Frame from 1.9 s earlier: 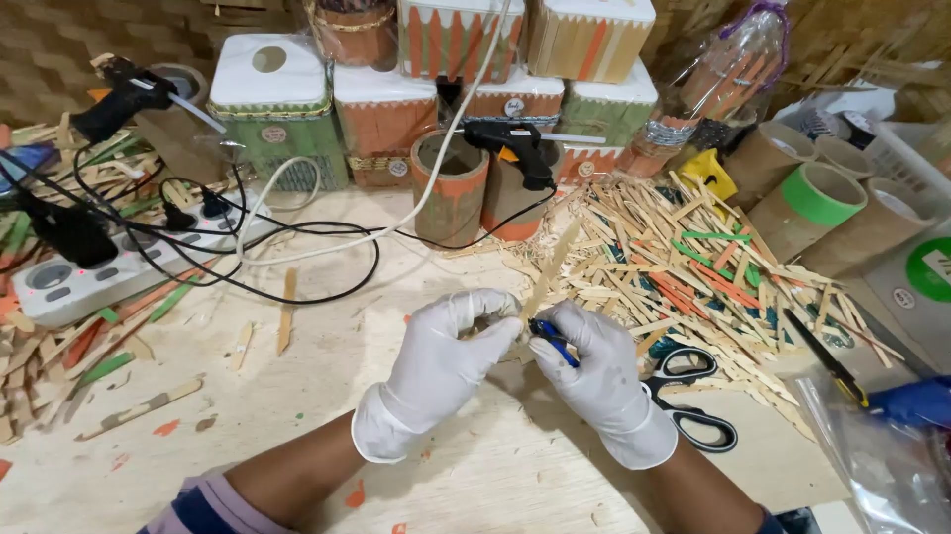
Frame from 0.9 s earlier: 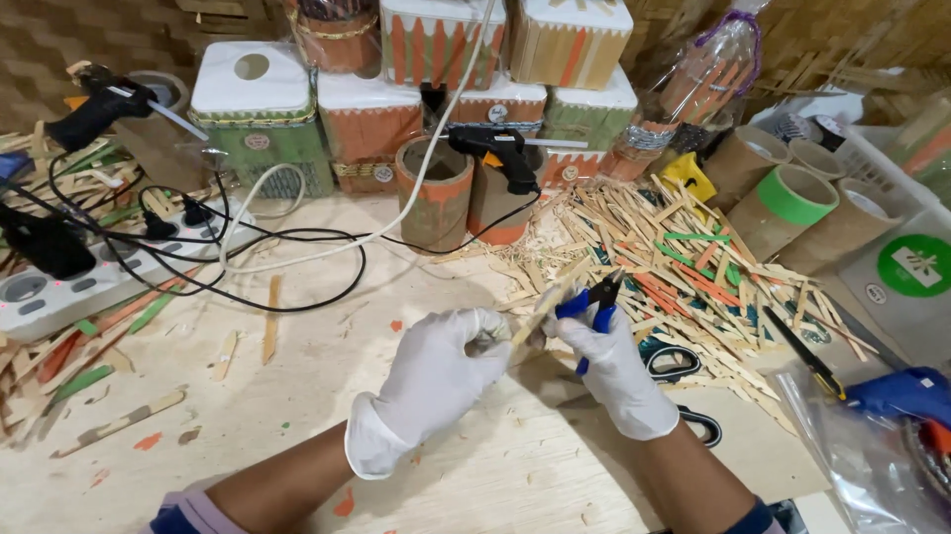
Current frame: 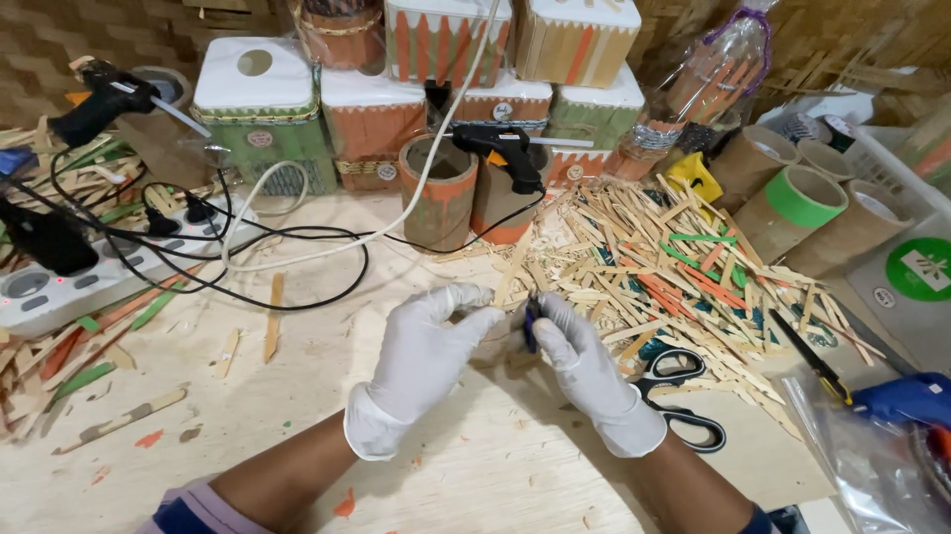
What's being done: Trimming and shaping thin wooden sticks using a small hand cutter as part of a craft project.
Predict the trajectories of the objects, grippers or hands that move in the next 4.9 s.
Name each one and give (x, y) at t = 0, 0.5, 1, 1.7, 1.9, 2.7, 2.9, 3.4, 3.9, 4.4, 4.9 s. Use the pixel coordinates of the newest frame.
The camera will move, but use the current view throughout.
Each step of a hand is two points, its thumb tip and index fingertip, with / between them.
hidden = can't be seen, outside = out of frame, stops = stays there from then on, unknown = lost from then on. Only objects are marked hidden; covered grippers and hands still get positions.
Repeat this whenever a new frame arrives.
blue-handled hand cutter: (532, 319) (520, 320) (521, 321) (522, 328) (525, 331) (581, 298) (577, 309) (544, 329) (524, 319) (553, 321) (550, 325)
thin pale wooden stick: (508, 282) (516, 280) (517, 290) (517, 297) (518, 304) (534, 303) (530, 312) (507, 333) (482, 307) (504, 344) (505, 348)
left hand: (497, 316)/(494, 301) (506, 322)/(500, 304) (512, 328)/(505, 309) (504, 323)/(504, 318) (509, 328)/(508, 339) (506, 336)/(513, 334) (508, 339)/(510, 346) (507, 333)/(509, 322) (483, 305)/(483, 297) (516, 331)/(509, 314) (515, 334)/(503, 324)
right hand: (525, 324)/(516, 320) (516, 330)/(507, 342) (516, 331)/(503, 340) (523, 332)/(518, 345) (525, 342)/(532, 369) (552, 317)/(539, 315) (529, 324)/(540, 333) (508, 341)/(522, 347) (516, 325)/(513, 319) (505, 332)/(515, 322) (503, 334)/(510, 327)

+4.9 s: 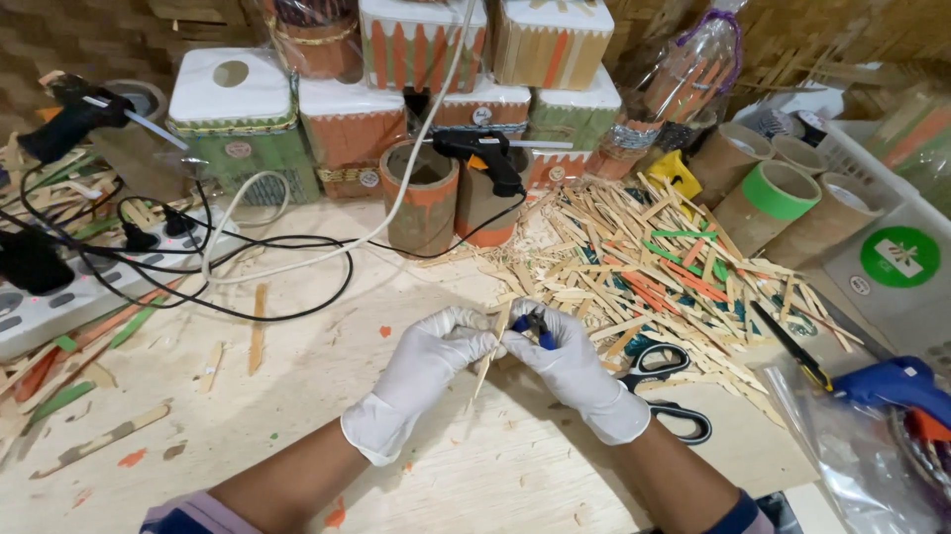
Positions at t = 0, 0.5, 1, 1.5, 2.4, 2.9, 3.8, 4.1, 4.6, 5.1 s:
blue-handled hand cutter: (535, 326) (532, 329) (537, 325) (543, 321) (540, 328) (532, 336) (543, 328) (554, 321) (554, 313) (542, 313)
thin pale wooden stick: (492, 352) (492, 348) (496, 339) (495, 340) (497, 343) (498, 348) (499, 361) (497, 345) (505, 351) (502, 313)
left hand: (501, 337)/(489, 327) (504, 334)/(496, 327) (508, 344)/(500, 326) (506, 348)/(492, 330) (506, 356)/(503, 343) (508, 350)/(504, 341) (502, 354)/(506, 356) (495, 352)/(502, 359) (499, 356)/(513, 357) (496, 340)/(489, 328)
right hand: (490, 337)/(496, 330) (490, 340)/(497, 337) (496, 327)/(498, 318) (495, 334)/(503, 324) (489, 334)/(492, 319) (495, 333)/(496, 331) (503, 337)/(511, 335) (507, 343)/(502, 334) (519, 328)/(517, 314) (515, 314)/(517, 309)

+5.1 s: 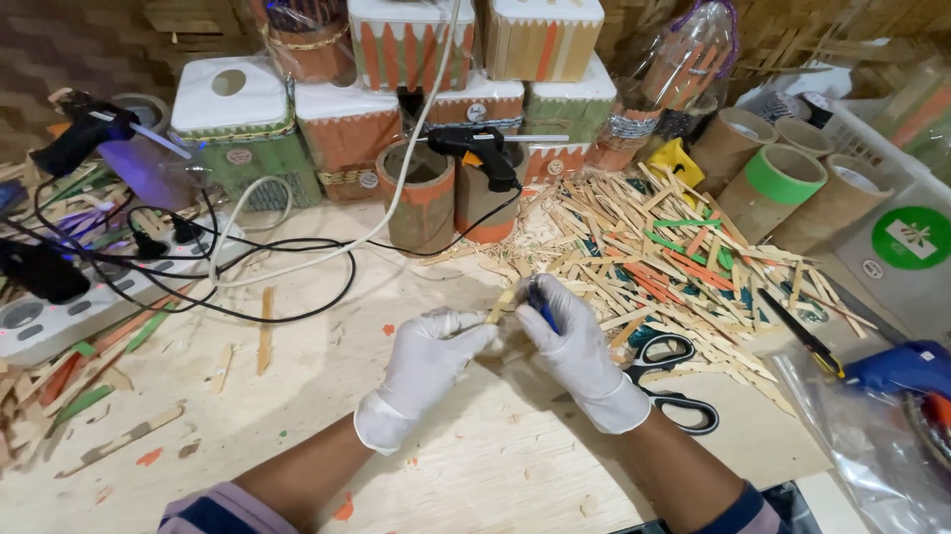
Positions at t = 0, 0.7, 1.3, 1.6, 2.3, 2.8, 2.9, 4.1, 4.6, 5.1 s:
blue-handled hand cutter: (539, 304) (508, 308) (508, 309) (508, 308) (508, 308) (511, 309) (511, 309) (520, 308) (507, 315) (501, 313)
thin pale wooden stick: (501, 306) (474, 296) (475, 295) (475, 295) (479, 296) (479, 296) (480, 296) (474, 293) (473, 298) (482, 304)
left hand: (495, 332)/(488, 320) (478, 317)/(465, 301) (474, 317)/(460, 302) (474, 320)/(460, 305) (479, 321)/(466, 303) (482, 315)/(474, 302) (482, 317)/(474, 302) (463, 300)/(469, 297) (466, 305)/(467, 292) (475, 311)/(476, 296)
right hand: (512, 306)/(515, 301) (495, 326)/(519, 290) (495, 326)/(522, 292) (496, 326)/(521, 293) (498, 323)/(524, 295) (502, 314)/(529, 297) (506, 316)/(531, 299) (504, 307)/(506, 298) (494, 332)/(493, 329) (490, 327)/(487, 323)

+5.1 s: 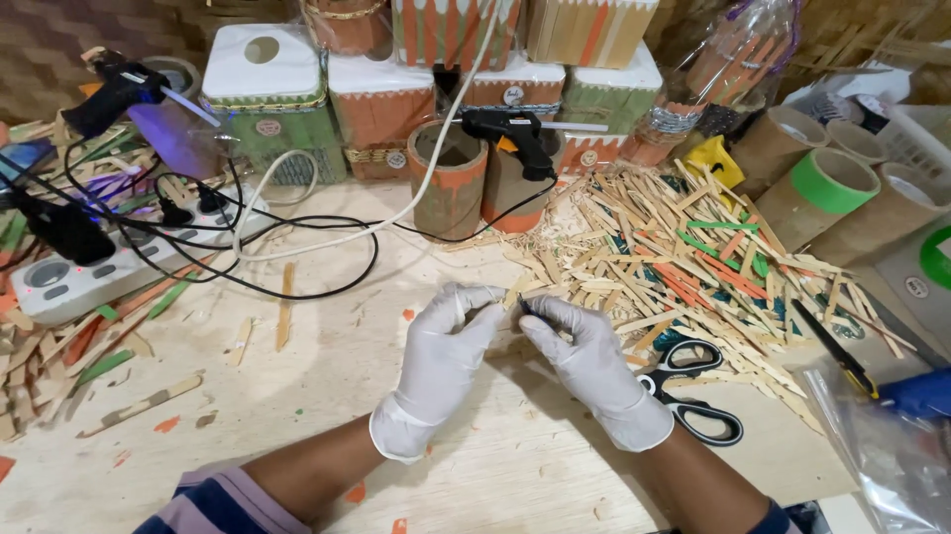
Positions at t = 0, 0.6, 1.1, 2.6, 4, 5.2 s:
blue-handled hand cutter: (528, 309) (547, 317) (547, 312) (559, 323) (560, 307) (616, 270)
thin pale wooden stick: (510, 298) (515, 302) (515, 305) (507, 346) (517, 323) (544, 299)
left hand: (502, 305)/(503, 289) (510, 312)/(509, 298) (519, 315)/(510, 298) (515, 328)/(528, 318) (514, 329)/(516, 328) (515, 323)/(520, 321)
right hand: (516, 322)/(512, 318) (526, 317)/(529, 307) (532, 313)/(529, 310) (548, 330)/(545, 316) (522, 308)/(530, 301) (579, 262)/(583, 265)

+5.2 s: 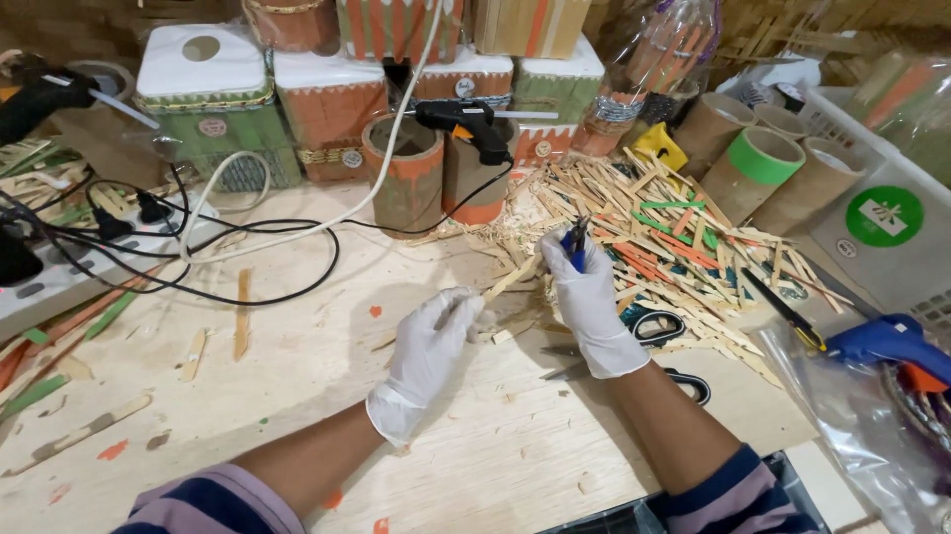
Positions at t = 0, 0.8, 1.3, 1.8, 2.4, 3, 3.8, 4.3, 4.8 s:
blue-handled hand cutter: (575, 245) (569, 239) (561, 246) (558, 264) (591, 229) (569, 242) (568, 241) (564, 242) (560, 240)
thin pale wooden stick: (508, 279) (496, 273) (494, 273) (490, 286) (484, 273) (492, 273) (494, 273) (494, 273) (486, 261)
left hand: (482, 304)/(486, 303) (462, 303)/(462, 294) (459, 300)/(459, 291) (451, 301)/(455, 293) (451, 298)/(456, 295) (452, 286)/(456, 281) (468, 297)/(457, 281) (468, 301)/(461, 287) (452, 291)/(453, 287)
right hand: (540, 240)/(543, 243) (526, 242)/(527, 244) (520, 257)/(522, 257) (505, 275)/(510, 263) (555, 221)/(552, 228) (524, 247)/(532, 246) stops

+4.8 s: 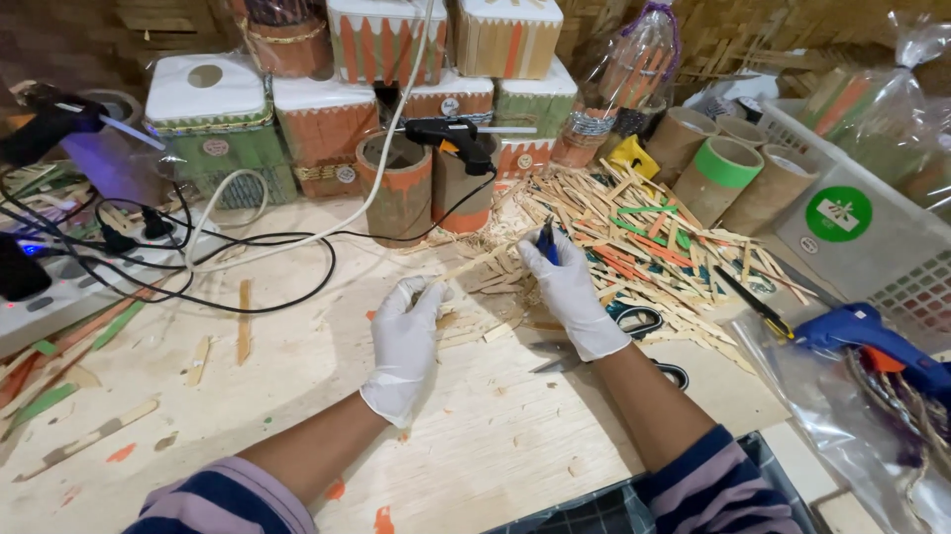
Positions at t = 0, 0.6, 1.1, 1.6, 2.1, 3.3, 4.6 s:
blue-handled hand cutter: (547, 242) (557, 291) (762, 313) (834, 313) (775, 313) (764, 316) (734, 318)
thin pale wooden stick: (478, 263) (485, 292) hidden hidden hidden hidden (421, 274)
left hand: (448, 290)/(449, 287) (454, 297)/(447, 290) (448, 294)/(448, 288) (445, 293)/(453, 297) (444, 299)/(454, 296) (448, 300)/(458, 297) (443, 272)/(441, 265)
right hand: (515, 244)/(519, 243) (530, 296)/(537, 282) (749, 295)/(755, 295) (833, 287)/(827, 291) (771, 308)/(766, 302) (759, 304)/(753, 309) (727, 316)/(724, 296)

